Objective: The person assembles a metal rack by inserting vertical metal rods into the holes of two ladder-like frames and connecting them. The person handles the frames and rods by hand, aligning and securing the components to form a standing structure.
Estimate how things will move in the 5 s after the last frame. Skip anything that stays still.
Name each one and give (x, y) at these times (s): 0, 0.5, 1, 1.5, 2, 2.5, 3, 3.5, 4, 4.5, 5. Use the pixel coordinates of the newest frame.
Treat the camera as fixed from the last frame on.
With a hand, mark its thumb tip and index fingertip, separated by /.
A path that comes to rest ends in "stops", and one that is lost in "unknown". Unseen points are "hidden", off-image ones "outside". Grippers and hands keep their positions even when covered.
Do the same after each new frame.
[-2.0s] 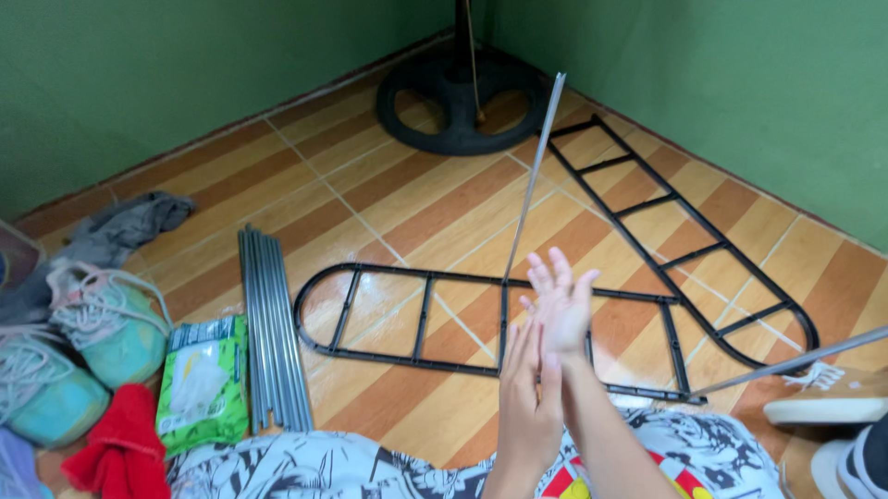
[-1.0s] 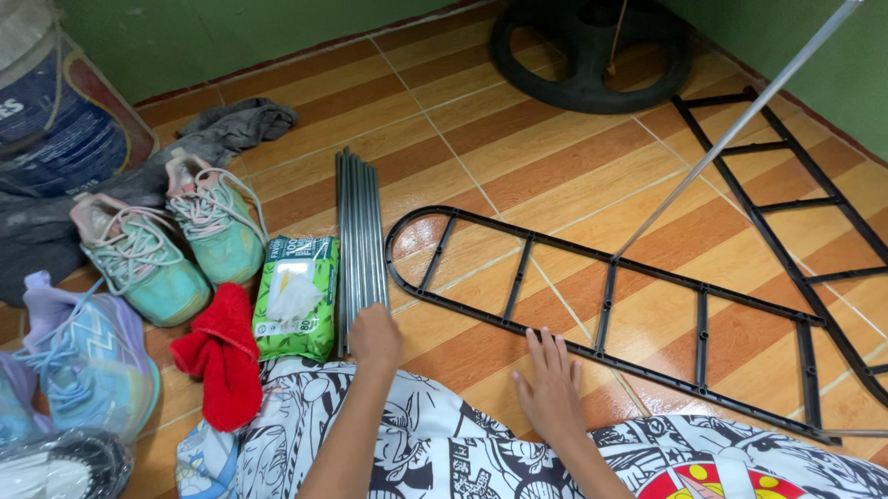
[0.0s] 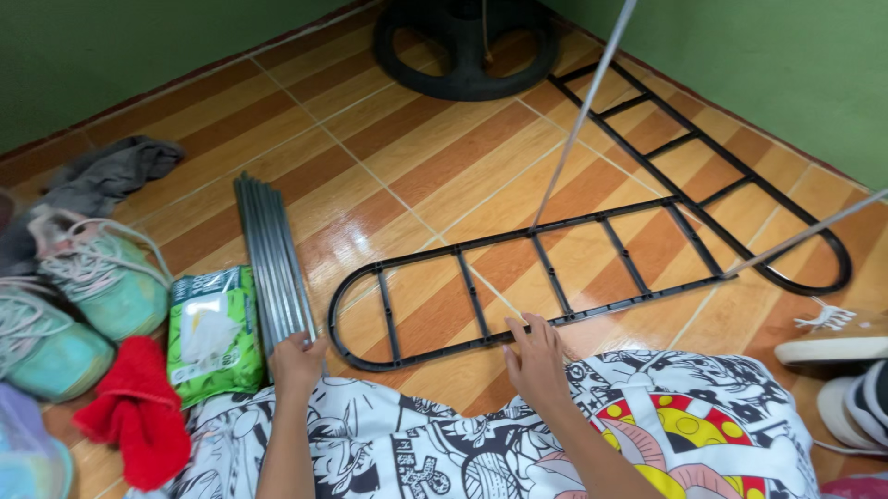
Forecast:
black ladder-like frame: (549, 273) (557, 281) (558, 286) (558, 286) (558, 286) (558, 286) (558, 286) (558, 286) (558, 286) (591, 308) (605, 288)
silver metal rod: (291, 270) (312, 212) (368, 235) (378, 271) (390, 284) (395, 288) (396, 294) (401, 284) (429, 229) (533, 136) (458, 94)
silver metal rod: (819, 227) (819, 227) hidden hidden hidden hidden hidden hidden hidden hidden (871, 265)
silver metal rod: (587, 107) (587, 107) (587, 107) (587, 107) (587, 107) (587, 107) (587, 107) (587, 107) (587, 107) (669, 30) (567, 122)
left hand: (327, 338)/(310, 341) (385, 333)/(388, 330) (398, 348)/(399, 344) (401, 361)/(399, 357) (415, 300)/(418, 304) (419, 303)/(422, 311) (420, 305)/(418, 310) (422, 311)/(421, 314) (362, 387)/(362, 374) (444, 401)/(450, 387) (454, 355)/(454, 338)
right hand: (506, 349)/(511, 320) (502, 367)/(504, 334) (446, 349)/(450, 325) (352, 271)/(357, 300) (343, 275)/(385, 316) (353, 280)/(393, 320) (352, 294)/(396, 323) (356, 280)/(396, 314) (393, 186)/(440, 242) outside/(576, 25) (471, 164)/(451, 212)

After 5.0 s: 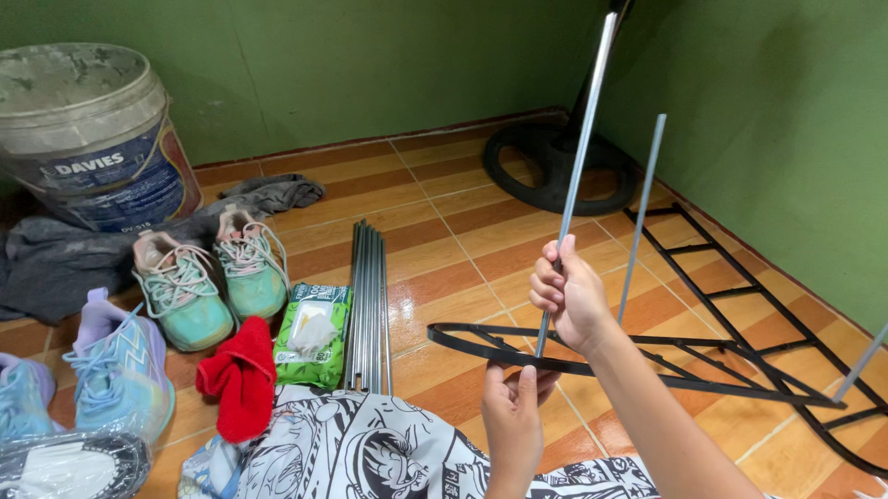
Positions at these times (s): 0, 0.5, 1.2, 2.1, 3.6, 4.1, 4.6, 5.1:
black ladder-like frame: (652, 360) (646, 355) (636, 383) (626, 360) (626, 360) (626, 360) (623, 361) (599, 345)
silver metal rod: (574, 187) (569, 182) (539, 242) (487, 310) (502, 317) (457, 298) stops
silver metal rod: (863, 360) (851, 371) hidden outside stops
silver metal rod: (640, 222) (644, 219) (626, 234) (686, 230) stops
left hand: (528, 367)/(527, 358) (510, 367)/(512, 360) (462, 400)/(484, 402) (514, 316)/(504, 302) (516, 310)/(521, 320) (471, 359)/(437, 343) (597, 426)/(597, 400) (554, 390)/(555, 378)
right hand: (572, 231)/(553, 258) (561, 241)/(544, 265) (528, 328)/(515, 358) (491, 401)/(488, 394) (514, 269)/(500, 289) (604, 350)/(594, 341) (799, 425)/(788, 423) (811, 429)/(836, 427)

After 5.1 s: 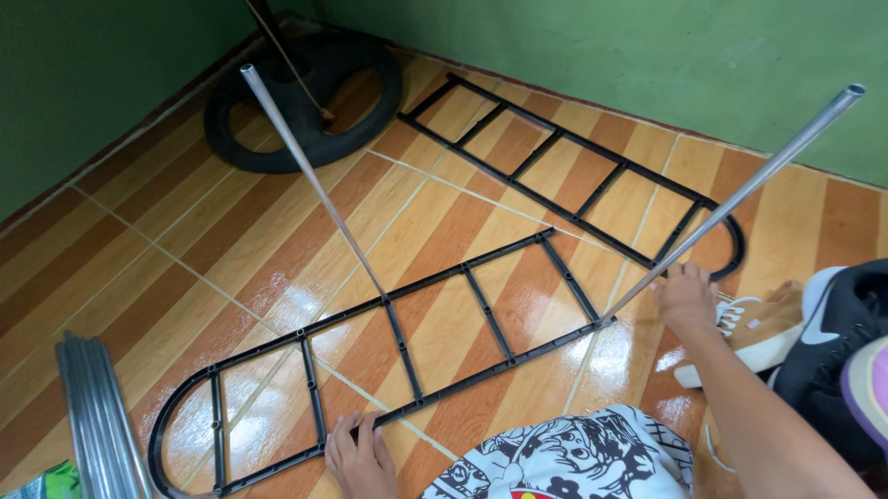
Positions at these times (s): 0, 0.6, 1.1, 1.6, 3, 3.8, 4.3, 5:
black ladder-like frame: (402, 349) (399, 407) (399, 407) (399, 407) (399, 407) (399, 407) (409, 405) (505, 294)
black ladder-like frame: (558, 169) (586, 85) outside outside (282, 193) (167, 210) outside outside
silver metal rod: (315, 182) (315, 182) (315, 182) (315, 182) (315, 182) (315, 182) (315, 182) (447, 70)
left hand: (379, 428)/(374, 412) (382, 450)/(349, 424) (278, 366)/(280, 308) unknown
right hand: (653, 285)/(673, 270) (795, 150)/(795, 160) outside outside/(211, 416) outside (613, 303)/(614, 303) (453, 449)/(448, 433) (536, 316)/(542, 305)

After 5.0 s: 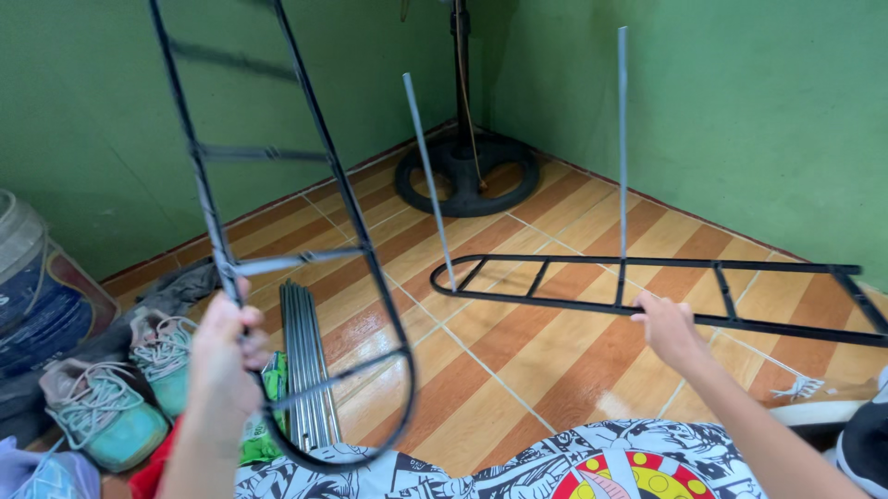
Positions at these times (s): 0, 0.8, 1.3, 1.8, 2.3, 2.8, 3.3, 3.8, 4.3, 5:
black ladder-like frame: (620, 284) (640, 262) (586, 244) (581, 247) (569, 238) (530, 206) (486, 202) (464, 177) (442, 163) (389, 132)
black ladder-like frame: (271, 180) (397, 436) (504, 367) (516, 353) (456, 342) (446, 314) (442, 300) (440, 304) (447, 328) (447, 328)
silver metal rod: (430, 183) (456, 163) (408, 175) (424, 170) (417, 161) (376, 146) (337, 150) (294, 96) (318, 149) (347, 216)
silver metal rod: (623, 143) (634, 182) (551, 157) (548, 154) (532, 149) (497, 132) (467, 143) (483, 122) (454, 125) (408, 131)
left hand: (235, 304)/(245, 287) (289, 397)/(304, 408) (412, 330)/(416, 326) (468, 378)/(477, 401) (438, 371)/(407, 372) (404, 342)/(382, 339) (507, 367)/(465, 356) (441, 389)/(413, 373) (410, 341)/(409, 323) (347, 336)/(380, 317)
right hand: (636, 312)/(641, 307) (671, 280)/(684, 282) (630, 277)/(640, 276) (620, 286)/(625, 277) (608, 280)/(612, 273) (576, 247)/(581, 239) (539, 230)/(545, 224) (529, 206)/(534, 203) (543, 147)/(525, 148) (528, 172)/(494, 178)

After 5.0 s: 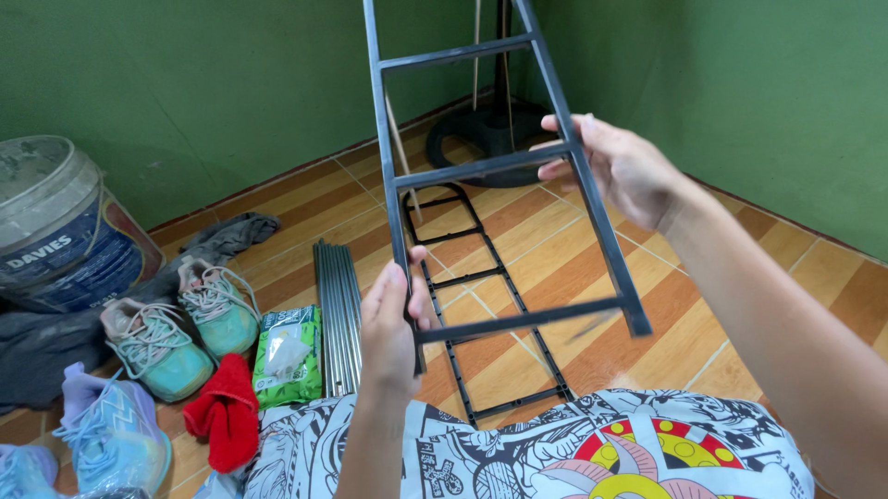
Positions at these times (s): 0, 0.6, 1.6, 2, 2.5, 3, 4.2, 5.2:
black ladder-like frame: (458, 54) (464, 105) (492, 88) (490, 97) (492, 92) (490, 96) (511, 103) (496, 111)
silver metal rod: hidden (623, 336) (647, 313) (637, 312) (639, 315) (635, 315) (624, 320) (616, 313)
silver metal rod: (476, 55) (468, 108) (494, 109) (486, 117) (493, 116) (491, 115) (486, 118) (477, 126)
left hand: (395, 269)/(425, 254) (413, 249)/(442, 243) (440, 220)/(468, 212) (441, 219)/(468, 214) (442, 220)/(468, 213) (439, 221)/(465, 216) (438, 204)/(467, 200) (430, 211)/(459, 204)
right hand: (584, 115)/(545, 124) (590, 212)/(568, 198) (632, 340)/(617, 336) (623, 340)/(606, 336) (625, 338)/(608, 333) (623, 340)/(607, 333) (588, 338)/(600, 361) (579, 332)/(591, 359)

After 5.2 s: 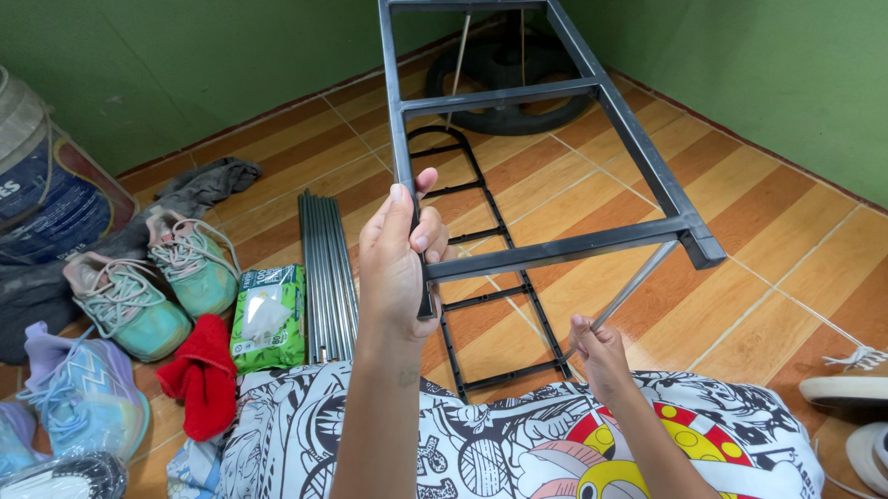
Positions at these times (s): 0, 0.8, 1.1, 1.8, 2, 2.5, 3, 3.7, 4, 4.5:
black ladder-like frame: (486, 49) (468, 52) (478, 52) (470, 58) (468, 45) (451, 30) (453, 32) (477, 28) (472, 31) (473, 60)
silver metal rod: hidden hidden (393, 126) hidden hidden hidden hidden hidden (406, 130) (410, 163)
silver metal rod: (620, 298) (609, 284) (618, 282) (612, 290) (603, 298) (616, 307) (616, 307) (640, 304) stops
silver metal rod: (458, 69) (461, 69) (456, 66) (457, 67) (466, 59) (469, 51) (469, 51) (480, 36) (468, 49) (445, 49)
left hand: (396, 185)/(435, 176) (397, 182)/(430, 173) (416, 169)/(447, 160) (398, 178)/(430, 171) (392, 178)/(422, 171) (394, 187)/(422, 179) (397, 193)/(428, 185) (437, 191)/(467, 179) (410, 195)/(450, 198) (418, 230)/(408, 202)
right hand: (577, 317)/(588, 347) (564, 305)/(585, 336) (568, 307)/(588, 338) (562, 319)/(576, 345) (568, 345)/(565, 329) outside (568, 125)/(578, 79) (635, 144)/(649, 162) (643, 151)/(640, 103) (663, 166)/(654, 117)

